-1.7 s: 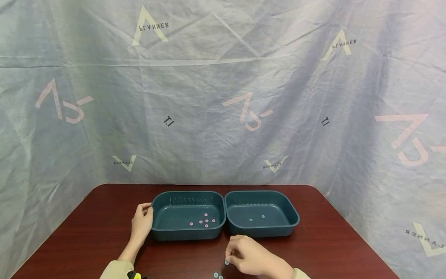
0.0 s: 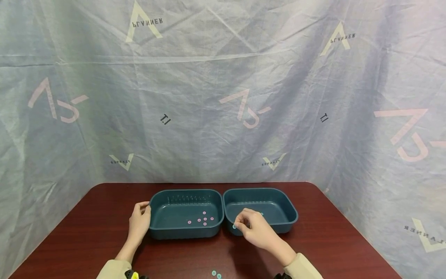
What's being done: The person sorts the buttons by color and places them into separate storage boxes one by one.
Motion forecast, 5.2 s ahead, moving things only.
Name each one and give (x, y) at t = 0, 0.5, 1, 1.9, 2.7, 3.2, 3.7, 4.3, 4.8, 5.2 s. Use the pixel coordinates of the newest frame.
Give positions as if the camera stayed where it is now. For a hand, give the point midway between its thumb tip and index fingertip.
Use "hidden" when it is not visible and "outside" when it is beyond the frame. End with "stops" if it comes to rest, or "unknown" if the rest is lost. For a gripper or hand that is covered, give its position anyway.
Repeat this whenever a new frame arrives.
small light blue button: (234, 226) (239, 219) (243, 217) (251, 214) (258, 211) (259, 209) (262, 209) (260, 221) stops
right hand: (236, 227) (241, 220) (245, 217) (253, 213) (259, 211) (260, 209) (263, 209) (265, 210) (261, 209) (252, 211)

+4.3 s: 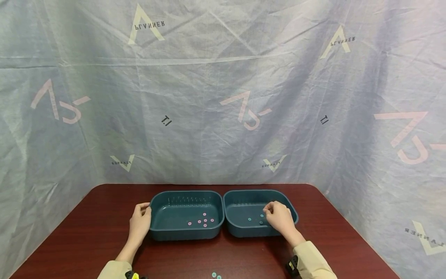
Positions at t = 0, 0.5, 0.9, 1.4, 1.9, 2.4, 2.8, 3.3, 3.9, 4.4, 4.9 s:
right hand: (265, 212) (262, 211) (252, 213) (241, 216) (230, 226) (219, 243) (216, 252) (213, 264) (212, 272) (211, 277) (211, 278)

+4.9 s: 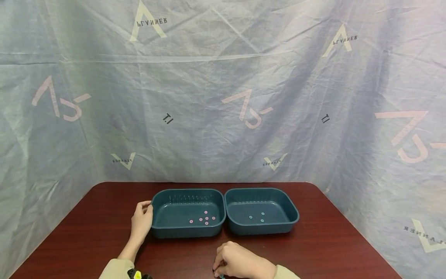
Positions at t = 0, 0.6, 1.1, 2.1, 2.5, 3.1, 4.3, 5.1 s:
small light blue button: hidden hidden hidden (217, 252) (216, 242) (223, 228) (233, 215) (239, 210)
right hand: (213, 275) (214, 272) (216, 268) (216, 251) (216, 242) (223, 228) (234, 215) (239, 210)

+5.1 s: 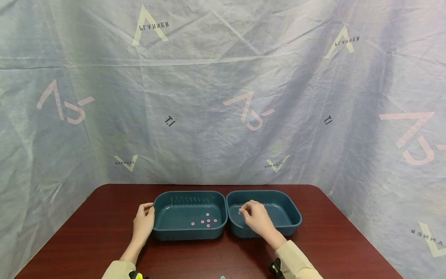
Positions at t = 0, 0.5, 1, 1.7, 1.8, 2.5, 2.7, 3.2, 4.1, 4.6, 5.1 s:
small light blue button: (240, 212) (245, 213) (248, 211) (247, 221) stops
right hand: (241, 212) (246, 213) (249, 211) (252, 210) (251, 210) (246, 215) (243, 217) (235, 226) (225, 243) (221, 255) (221, 264)

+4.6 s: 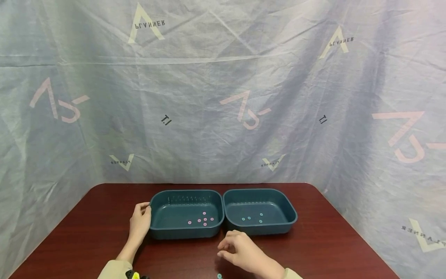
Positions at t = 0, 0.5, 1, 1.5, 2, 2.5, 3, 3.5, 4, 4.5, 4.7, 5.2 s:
small light blue button: (220, 276) (220, 276) (220, 276) (220, 276) (219, 275) (219, 274) (218, 274) (219, 264) (222, 246) (227, 232) (230, 227) (235, 221)
right hand: (218, 253) (217, 262) (217, 271) (219, 274) (218, 276) (219, 271) (218, 272) (218, 262) (222, 246) (227, 232) (230, 227) (236, 220)

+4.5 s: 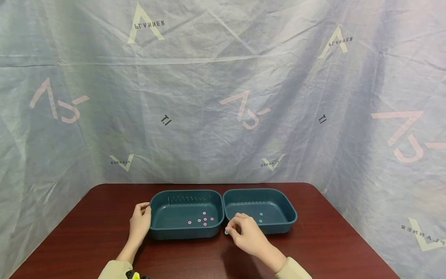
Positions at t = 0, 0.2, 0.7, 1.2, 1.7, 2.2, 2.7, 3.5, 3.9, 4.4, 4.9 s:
small light blue button: (226, 232) (229, 227) (235, 220) (240, 217) (244, 214) (249, 212) (253, 210) (261, 209) (264, 209) (263, 220) (263, 220)
right hand: (227, 232) (230, 227) (236, 220) (240, 217) (246, 214) (250, 212) (254, 210) (262, 209) (265, 209) (265, 209) (261, 210)

